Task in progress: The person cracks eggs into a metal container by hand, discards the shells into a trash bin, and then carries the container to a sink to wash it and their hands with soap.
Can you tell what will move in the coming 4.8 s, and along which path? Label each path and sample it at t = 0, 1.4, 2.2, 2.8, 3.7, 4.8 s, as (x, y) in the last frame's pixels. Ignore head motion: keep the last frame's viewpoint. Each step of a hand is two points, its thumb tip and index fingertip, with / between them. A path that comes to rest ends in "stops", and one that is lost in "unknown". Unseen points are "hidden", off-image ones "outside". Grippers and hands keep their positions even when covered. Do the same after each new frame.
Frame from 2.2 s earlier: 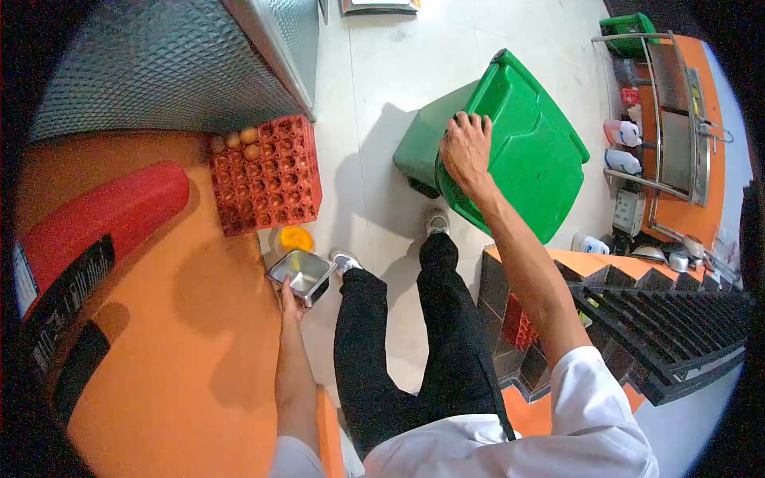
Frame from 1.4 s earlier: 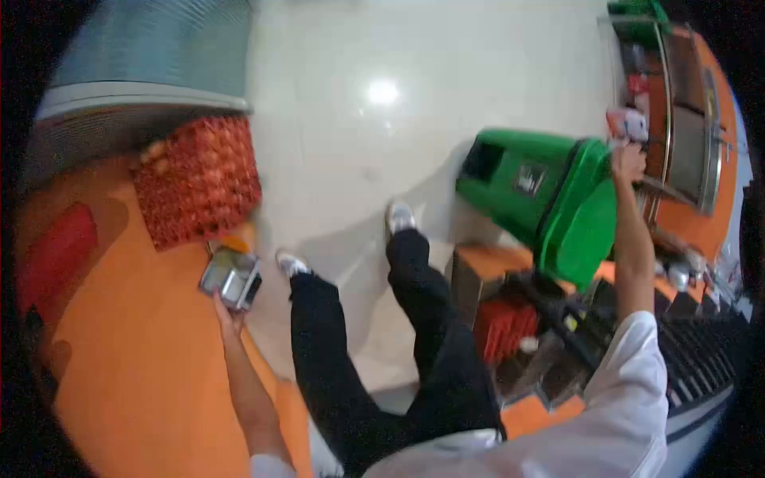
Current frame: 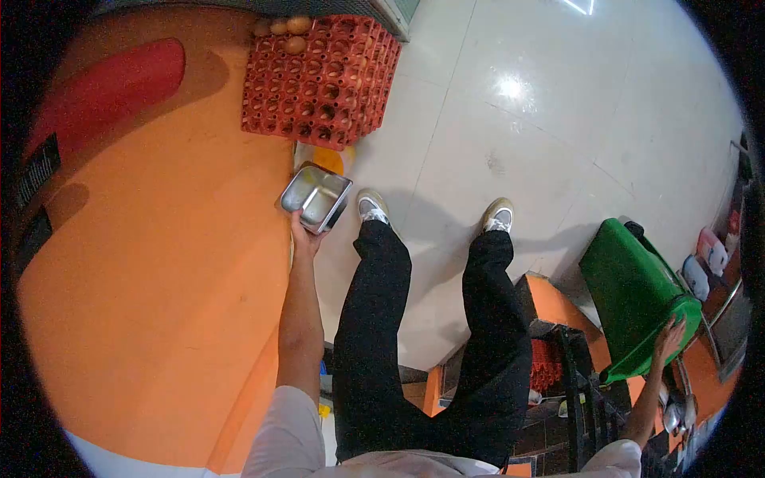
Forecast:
green wheeled trash bin: (639, 296) (635, 305) (617, 293) stops
right hand: (674, 319)/(686, 316) (689, 428)/(683, 429) unknown

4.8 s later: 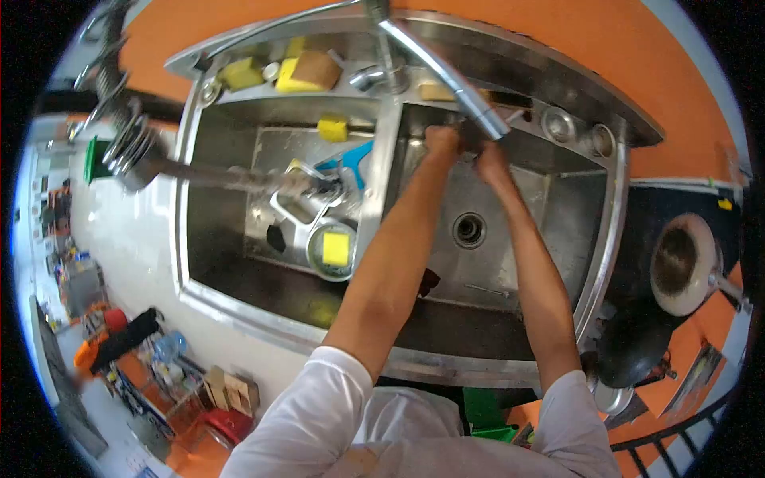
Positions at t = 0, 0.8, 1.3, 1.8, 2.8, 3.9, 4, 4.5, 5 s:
blue liquid soap jug: (477, 276) (477, 276) (477, 276) (477, 276) (477, 276) (462, 430) (459, 464) (301, 456) (348, 245)
left hand: (459, 127)/(453, 136) (391, 310)/(399, 297) (415, 330)/(426, 324) (395, 400)/(400, 392) (453, 317)/(453, 311) (455, 441)/(459, 434) outside/(452, 469) outside (438, 265)/(435, 258)
right hand: (480, 155)/(479, 147) (433, 116)/(432, 95) (500, 260)/(500, 255) (521, 349)/(523, 343) (541, 395)/(547, 392) (478, 469)/(478, 466) outside (500, 443)/(493, 424) (439, 249)/(427, 243)

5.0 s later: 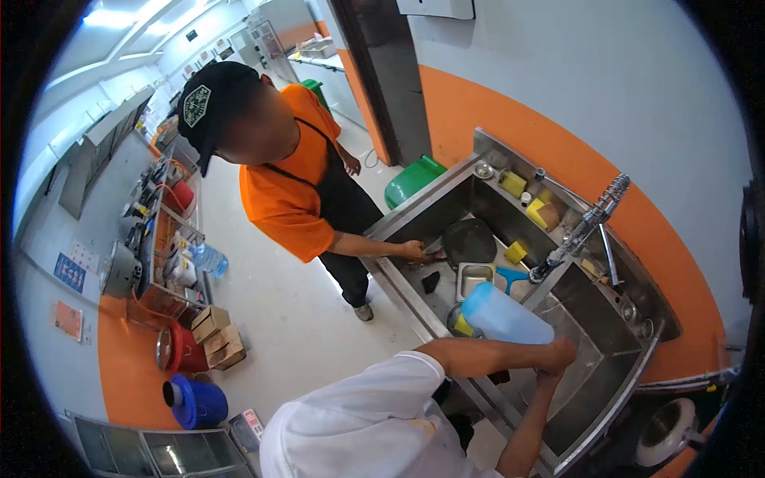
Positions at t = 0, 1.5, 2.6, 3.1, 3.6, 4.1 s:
blue liquid soap jug: (508, 319) (365, 383) hidden hidden hidden hidden
left hand: (554, 359)/(555, 354) (346, 380)/(331, 368) (447, 375)/(444, 371) (428, 382)/(430, 378) (600, 335)/(605, 339) (579, 296)/(582, 296)
right hand: (562, 349)/(554, 344) (600, 339)/(599, 342) (570, 353)/(568, 359) (602, 336)/(596, 351) (619, 359)/(617, 356) (605, 355)/(607, 348)

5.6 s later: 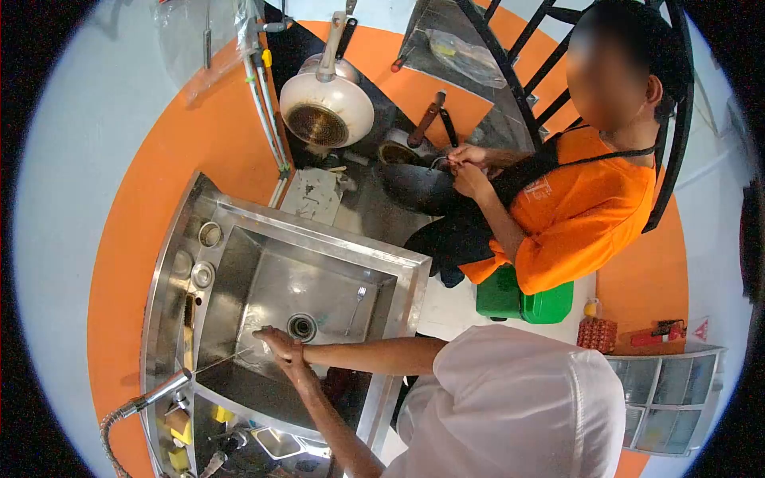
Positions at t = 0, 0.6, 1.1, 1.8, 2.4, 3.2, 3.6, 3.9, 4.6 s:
left hand: (292, 343)/(268, 330) (259, 343)/(267, 330) (289, 353)/(282, 344) (251, 397)/(244, 382) (246, 399)/(240, 384) (261, 388)/(258, 372) (264, 395)/(261, 380) stops
right hand: (251, 358)/(249, 333) (264, 368)/(260, 346) (273, 366)/(265, 364) (267, 375)/(258, 373) (251, 388)/(241, 373) (263, 345)/(255, 344) (266, 379)/(257, 384) (275, 377)/(274, 387) (275, 384)/(269, 390)

